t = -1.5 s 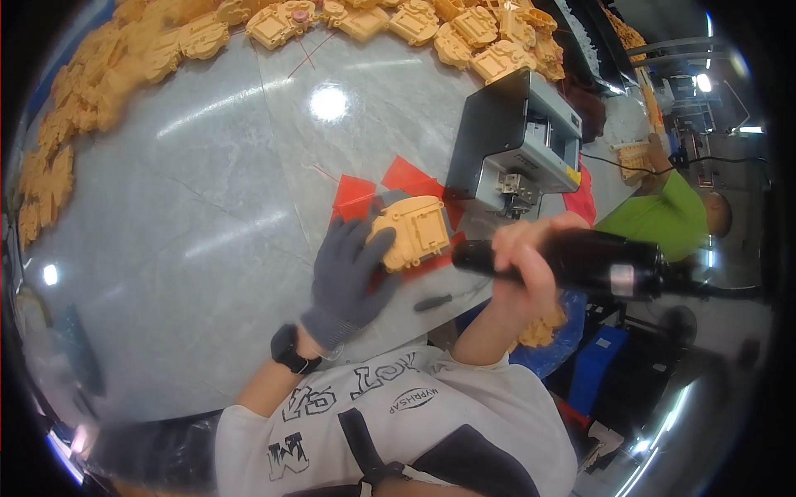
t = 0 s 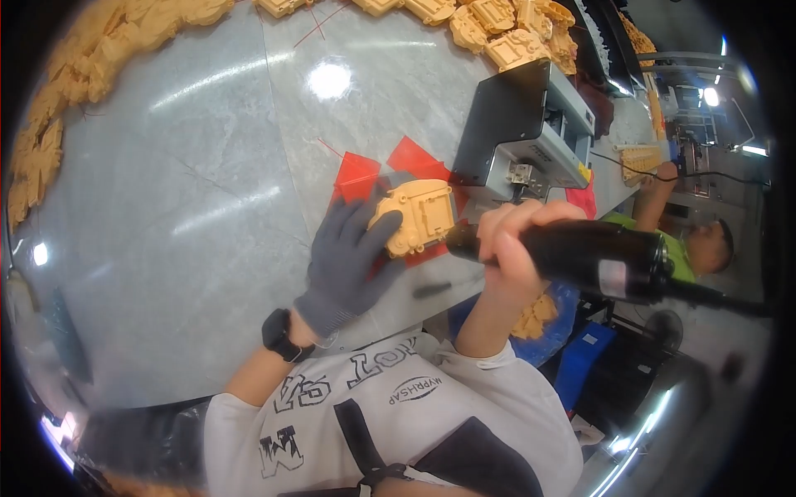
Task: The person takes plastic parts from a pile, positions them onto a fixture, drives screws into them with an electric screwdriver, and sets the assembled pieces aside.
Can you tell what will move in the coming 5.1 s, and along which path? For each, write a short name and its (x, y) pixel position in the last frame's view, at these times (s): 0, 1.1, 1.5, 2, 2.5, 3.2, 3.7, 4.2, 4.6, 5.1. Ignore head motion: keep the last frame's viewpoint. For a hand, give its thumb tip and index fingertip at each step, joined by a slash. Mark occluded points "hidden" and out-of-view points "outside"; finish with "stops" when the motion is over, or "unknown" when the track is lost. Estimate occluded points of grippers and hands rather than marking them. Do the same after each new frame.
black electric screwdriver: (570, 253) (562, 316) (549, 303) (543, 304) (543, 302) (533, 291) (498, 288) (633, 245) (594, 268) (556, 201)
orange plastic housing: (415, 216) (418, 212) (427, 214) (430, 212) (431, 212) (438, 212) (443, 212) (420, 220) (424, 217) (431, 216)
right hand: (500, 237)/(542, 213) (502, 306)/(556, 271) (498, 298)/(551, 259) (498, 300)/(546, 263) (502, 300)/(546, 263) (477, 280)/(526, 247) (430, 272)/(490, 244) (629, 229)/(647, 208) (579, 259)/(613, 216) (483, 181)/(533, 117)

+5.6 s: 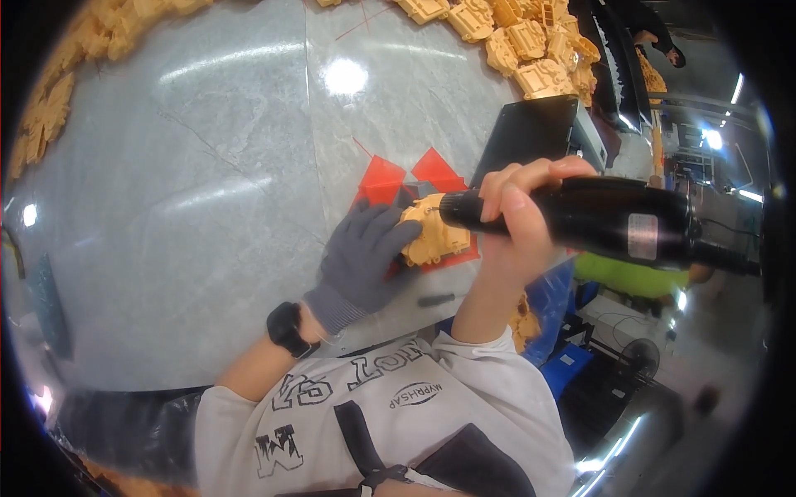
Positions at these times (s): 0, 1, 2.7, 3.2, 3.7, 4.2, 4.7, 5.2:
black electric screwdriver: (577, 216) (592, 278) hidden (594, 319) (598, 315) (625, 295) (614, 292) (574, 317)
orange plastic housing: (435, 229) (411, 216) (202, 465) hidden hidden hidden hidden hidden
left hand: (405, 266)/(416, 225) (416, 250)/(396, 204) unknown
right hand: (505, 188)/(557, 156) (608, 275)/(623, 254) unknown

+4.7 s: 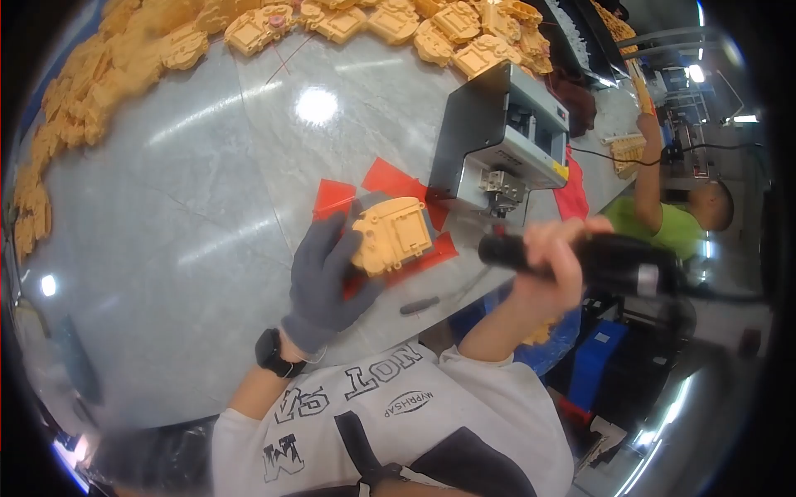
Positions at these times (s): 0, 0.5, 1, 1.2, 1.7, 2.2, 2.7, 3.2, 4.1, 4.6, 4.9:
black electric screwdriver: (587, 261) (507, 302) (463, 308) (464, 300) (606, 249) (555, 265) (492, 188) (479, 181) (465, 206) (460, 178) (571, 276)
right hand: (560, 248)/(594, 214) (441, 299)/(494, 263) (390, 298)/(434, 251) (388, 290)/(439, 260) (594, 228)/(624, 204) (532, 253)/(574, 199) (422, 182)/(459, 117) (407, 176)/(446, 115) (386, 188)/(439, 135) (397, 173)/(432, 136) (549, 245)/(593, 208)

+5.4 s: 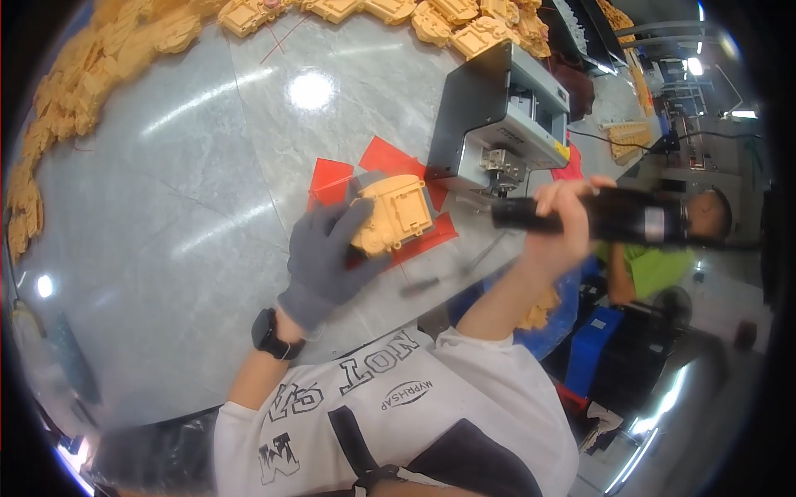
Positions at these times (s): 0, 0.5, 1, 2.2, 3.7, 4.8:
black electric screwdriver: (597, 216) (553, 243) (539, 233) (555, 250) (582, 254) (492, 159)
orange plastic housing: (392, 214) (390, 214) (388, 214) (193, 328) (396, 210) (378, 212)
right hand: (566, 191)/(595, 172) (503, 226)/(555, 179) (470, 219)/(526, 185) (563, 235)/(574, 208) (602, 278)/(604, 206) (585, 216)/(472, 85)

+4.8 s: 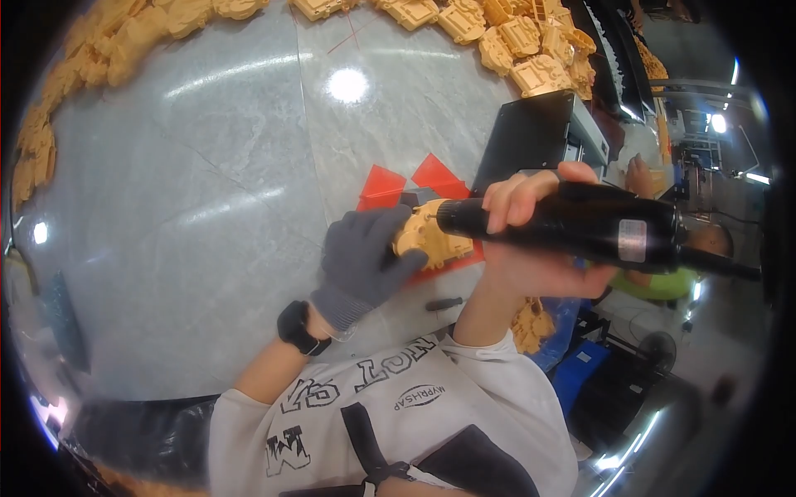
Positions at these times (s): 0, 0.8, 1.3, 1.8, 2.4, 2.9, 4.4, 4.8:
black electric screwdriver: (570, 222) (562, 222) (575, 214) (569, 210) (563, 219) (554, 206) (567, 281) (573, 278)
orange plastic housing: (38, 166) (38, 166) (38, 166) (38, 166) (38, 166) (38, 166) (38, 166) (54, 141)
left hand: (417, 255)/(405, 213) (418, 255)/(401, 216) (413, 258)/(401, 212) (417, 256)/(398, 224) (417, 257)/(398, 222) (416, 258)/(399, 222) (89, 233)/(72, 210) (77, 154)/(58, 152)
right hand: (626, 281)/(568, 154) (621, 282)/(545, 171) (638, 267)/(571, 138) (644, 260)/(556, 151) (540, 219)/(545, 149) (499, 191)/(524, 151) (595, 277)/(599, 238) (592, 266)/(595, 239)

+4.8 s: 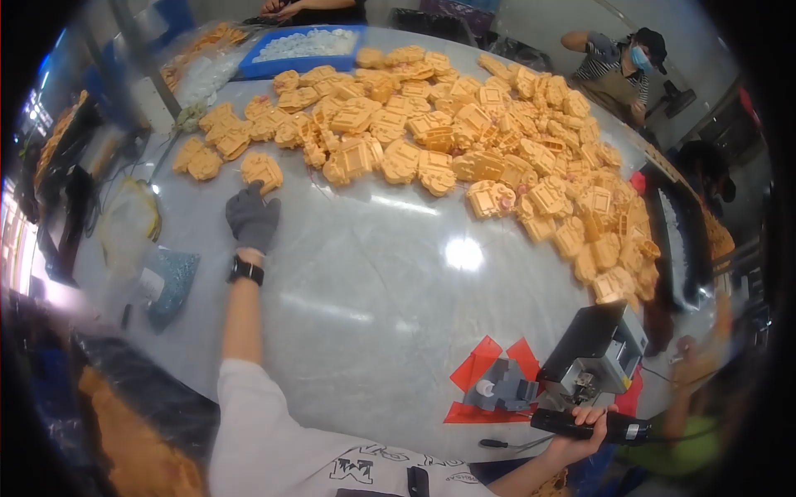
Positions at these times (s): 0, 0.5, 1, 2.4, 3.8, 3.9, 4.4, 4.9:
black electric screwdriver: (591, 426) (594, 431) (594, 444) (601, 449) (612, 455) (623, 452) (640, 412) (606, 435)
orange plastic housing: (261, 173) (462, 333) (480, 404) (540, 411) (549, 395) (549, 395) (526, 391) (518, 389)
left hand: (277, 201)/(261, 184) (451, 337)/(440, 299) (468, 400)/(484, 360) (520, 427)/(525, 407) (556, 386)/(566, 358) (557, 384)/(568, 351) (503, 407)/(516, 382) (496, 411)/(510, 381)
right hand: (604, 418)/(612, 402) (598, 425)/(612, 406) (597, 438)/(609, 423) (602, 443)/(611, 431) (615, 448)/(628, 437) (627, 447)/(641, 436) (630, 400)/(644, 393) (585, 428)/(609, 413)

